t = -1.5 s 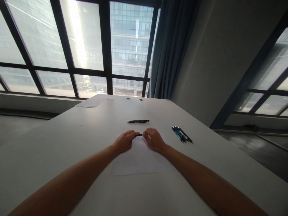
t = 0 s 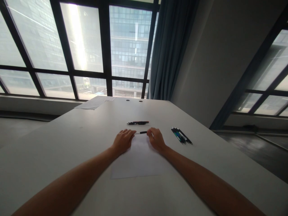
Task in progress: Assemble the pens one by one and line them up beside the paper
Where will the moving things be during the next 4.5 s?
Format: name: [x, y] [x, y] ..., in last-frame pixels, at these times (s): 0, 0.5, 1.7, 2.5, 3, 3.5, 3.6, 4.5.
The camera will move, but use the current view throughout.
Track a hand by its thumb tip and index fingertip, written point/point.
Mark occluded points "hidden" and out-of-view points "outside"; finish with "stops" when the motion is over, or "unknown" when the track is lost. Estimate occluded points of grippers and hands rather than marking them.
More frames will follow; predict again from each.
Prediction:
white pen with black grip: [141, 133] [145, 130] [150, 136] [151, 139] [157, 130] [159, 130] [160, 130] [143, 135]
left hand: [134, 135]/[137, 133] [137, 138]/[137, 135] [135, 140]/[136, 140] [135, 140]/[136, 140] [135, 140]/[136, 142] [135, 141]/[136, 143] [135, 141]/[136, 142] [139, 143]/[141, 132]
right hand: [147, 130]/[147, 136] [141, 138]/[137, 134] [140, 145]/[145, 143] [145, 134]/[148, 139] [148, 127]/[149, 130] [150, 134]/[153, 137] [150, 134]/[153, 137] [147, 132]/[146, 123]

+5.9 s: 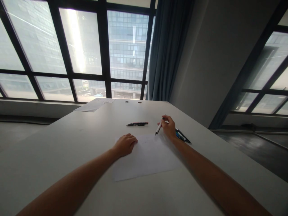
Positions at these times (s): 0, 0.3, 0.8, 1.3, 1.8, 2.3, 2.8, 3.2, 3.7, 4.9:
white pen with black grip: [159, 127] [178, 120] [187, 135] [186, 138] stops
black pen: [137, 124] [137, 124] [137, 124] [137, 124] [137, 124] [137, 124] [139, 125] [132, 133] [129, 138] [140, 131]
left hand: [134, 142]/[138, 144] [134, 142]/[138, 144] [134, 143]/[138, 144] [134, 143]/[138, 144] [134, 143]/[138, 144] [134, 142]/[138, 144] [135, 136]/[137, 135] [132, 131]/[133, 132] [130, 131]/[130, 137] [134, 133]/[134, 135]
right hand: [161, 119]/[161, 117] [176, 121]/[177, 118] [182, 132]/[183, 131] [182, 126]/[181, 126] [148, 125]/[145, 123] [146, 124]/[145, 124] [148, 127]/[147, 127] [141, 138]/[140, 138] [139, 140]/[136, 137] [149, 129]/[148, 130]

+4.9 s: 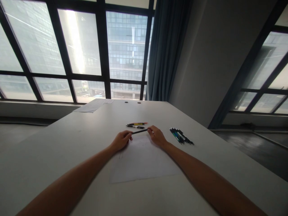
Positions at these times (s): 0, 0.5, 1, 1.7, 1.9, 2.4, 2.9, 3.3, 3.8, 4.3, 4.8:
black pen: [139, 131] [137, 133] [139, 135] [139, 135] [154, 130] [143, 136] [138, 138] [136, 134] [137, 137] stops
left hand: [133, 133]/[133, 135] [129, 128]/[129, 136] [133, 136]/[132, 134] [135, 140]/[135, 135] [134, 143]/[135, 144] [134, 137]/[137, 136] [135, 143]/[139, 136] [129, 138]/[134, 135] [135, 139]/[136, 137] stops
right hand: [148, 130]/[147, 131] [146, 132]/[146, 135] [146, 136]/[145, 134] [144, 134]/[143, 133] [147, 130]/[147, 130] [145, 134]/[143, 128] [143, 136]/[137, 130] [144, 133]/[141, 130] [142, 135]/[142, 138] [139, 139]/[140, 141] [139, 141]/[139, 136]

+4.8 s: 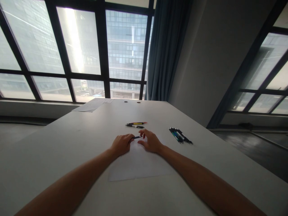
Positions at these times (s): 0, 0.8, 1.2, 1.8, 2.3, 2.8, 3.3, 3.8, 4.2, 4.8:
right hand: [138, 140]/[139, 135] [140, 138]/[140, 137] [142, 137]/[141, 136] [145, 134]/[144, 134] [149, 131]/[148, 129] [137, 141]/[139, 138] [138, 141]/[139, 139] [147, 131]/[147, 130] [154, 132]/[152, 133] [147, 134]/[144, 132]

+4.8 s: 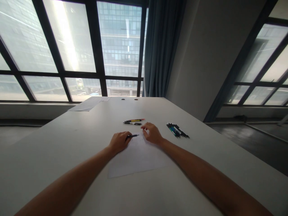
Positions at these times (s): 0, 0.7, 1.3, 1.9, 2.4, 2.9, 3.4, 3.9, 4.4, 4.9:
thin pen refill: [138, 135] [137, 135] [137, 134] [138, 132] [145, 130] [145, 131] [142, 132] [145, 130] [143, 134] [147, 131]
left hand: [131, 137]/[132, 136] [132, 137]/[132, 135] [133, 137]/[131, 136] [131, 135]/[129, 137] [132, 136]/[129, 138] [132, 137]/[130, 138] [129, 137]/[133, 134] [132, 134]/[131, 132] [128, 133]/[129, 128] [129, 135]/[132, 131]
right hand: [144, 131]/[141, 129] [143, 131]/[143, 132] [149, 129]/[148, 129] [142, 131]/[141, 132] [148, 131]/[149, 131] [149, 130]/[148, 130] [137, 135]/[136, 135] [143, 131]/[142, 130] [140, 134]/[139, 134] [151, 126]/[149, 125]

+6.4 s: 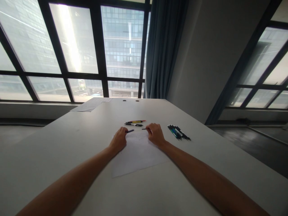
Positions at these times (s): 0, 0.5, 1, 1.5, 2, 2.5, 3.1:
left hand: [125, 133]/[128, 132] [128, 134]/[131, 131] [128, 135]/[131, 133] [129, 136]/[131, 134] [129, 137]/[132, 135] [130, 137]/[134, 135] [127, 131]/[129, 128]
right hand: [148, 129]/[146, 130] [149, 127]/[147, 125] [149, 130]/[145, 129] [145, 129]/[141, 128] [141, 132]/[138, 130] [140, 133]/[138, 131] [149, 126]/[148, 125]

